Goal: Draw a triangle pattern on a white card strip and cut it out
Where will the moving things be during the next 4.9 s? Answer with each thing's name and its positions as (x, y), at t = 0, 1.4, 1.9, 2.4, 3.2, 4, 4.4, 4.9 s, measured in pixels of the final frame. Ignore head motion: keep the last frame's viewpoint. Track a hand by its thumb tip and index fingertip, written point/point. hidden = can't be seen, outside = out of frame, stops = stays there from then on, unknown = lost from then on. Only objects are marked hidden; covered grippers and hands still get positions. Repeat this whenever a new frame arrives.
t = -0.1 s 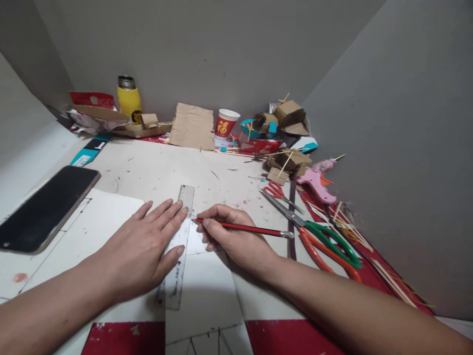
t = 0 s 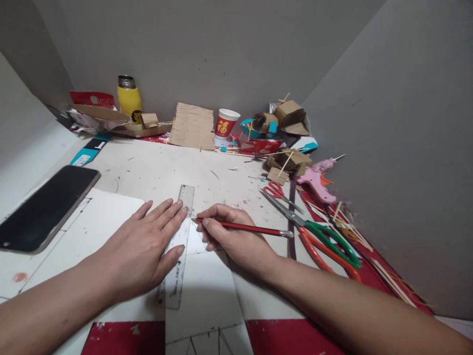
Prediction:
red pencil: (243, 228) (240, 230) (241, 238) (241, 241) (240, 243) (245, 224) stops
right hand: (200, 223)/(197, 223) (203, 237)/(198, 238) (200, 247)/(198, 248) (201, 252)/(198, 255) (202, 256)/(198, 260) (203, 223)/(202, 224) stops

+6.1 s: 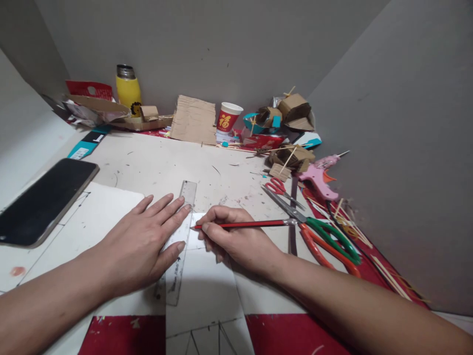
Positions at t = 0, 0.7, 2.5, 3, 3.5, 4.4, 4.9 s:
red pencil: (242, 225) (241, 232) (255, 219) (290, 243) (359, 291) (266, 225) (314, 208)
clear plastic ruler: hidden hidden (178, 240) (175, 231) (171, 235) (174, 202) (255, 240)
right hand: (202, 231)/(199, 231) (202, 243)/(200, 245) (214, 205)/(204, 213) unknown

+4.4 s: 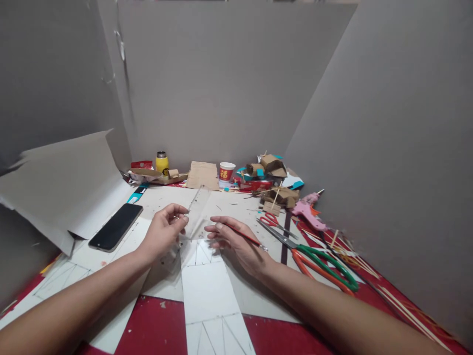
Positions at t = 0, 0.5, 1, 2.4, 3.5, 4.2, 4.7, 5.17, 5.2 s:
red pencil: (242, 235) (258, 221) (248, 229) (250, 233) (251, 232) (244, 258) (228, 259) stops
clear plastic ruler: (191, 222) (232, 240) (223, 248) (185, 197) (217, 219) (205, 254) (197, 281) stops
left hand: (190, 216)/(188, 214) (189, 232)/(183, 234) (188, 229)/(188, 231) (182, 215)/(184, 214) (189, 241)/(190, 236) (188, 214)/(182, 212) (188, 236)/(183, 232) (184, 244)/(183, 245) (186, 249)/(187, 247)
right hand: (215, 221)/(212, 220) (228, 208)/(226, 212) (216, 220)/(217, 223) (218, 217)/(217, 229) (219, 217)/(218, 225) (203, 247)/(212, 267) (211, 249)/(203, 238) (211, 253)/(203, 239) (211, 253)/(203, 239)

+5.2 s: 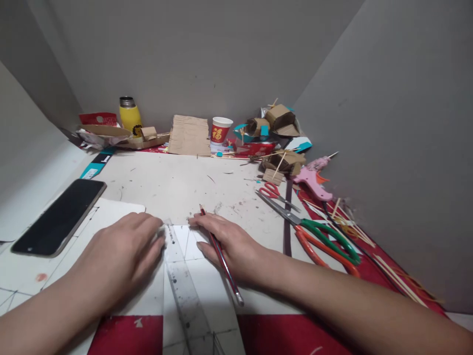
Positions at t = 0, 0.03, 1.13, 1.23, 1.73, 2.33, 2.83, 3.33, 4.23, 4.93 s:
left hand: (162, 242)/(162, 239) (164, 249)/(167, 241) (178, 303)/(179, 251) (178, 305)/(179, 252) (174, 302)/(177, 252) (175, 302)/(181, 253) (173, 301)/(178, 252) (168, 306)/(176, 251) stops

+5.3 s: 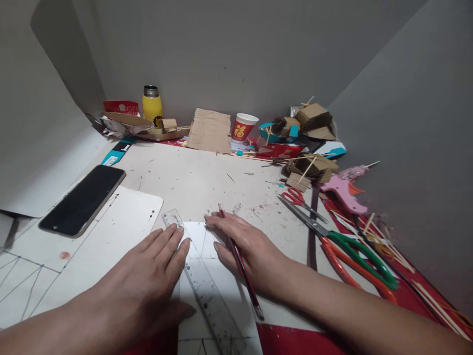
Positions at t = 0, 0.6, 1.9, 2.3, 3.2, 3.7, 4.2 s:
red pencil: (239, 259) (239, 260) (242, 256) (264, 234) (226, 221) stops
right hand: (219, 244)/(203, 227) (218, 243)/(204, 227) (222, 240)/(208, 221) (215, 214)/(196, 222) (192, 223)/(190, 227) (192, 223)/(190, 228) (192, 226)/(193, 231)

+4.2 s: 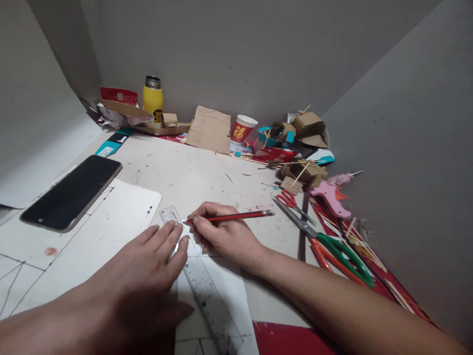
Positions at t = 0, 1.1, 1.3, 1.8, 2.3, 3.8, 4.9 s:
red pencil: (228, 217) (236, 221) (239, 223) (240, 228) (244, 232) (248, 219) (241, 218)
clear plastic ruler: (198, 278) (199, 279) (200, 280) (200, 280) (200, 280) (195, 283) (193, 269)
left hand: (179, 296)/(188, 243) (180, 299)/(188, 242) (179, 301)/(188, 244) (183, 302)/(188, 243) (183, 303)/(188, 243) (182, 297)/(184, 246) (174, 282)/(185, 236)
right hand: (192, 223)/(193, 228) (200, 231)/(202, 240) (201, 234)/(205, 242) (205, 238)/(207, 247) (207, 242)/(210, 254) (206, 233)/(209, 236) (202, 216)/(200, 217)

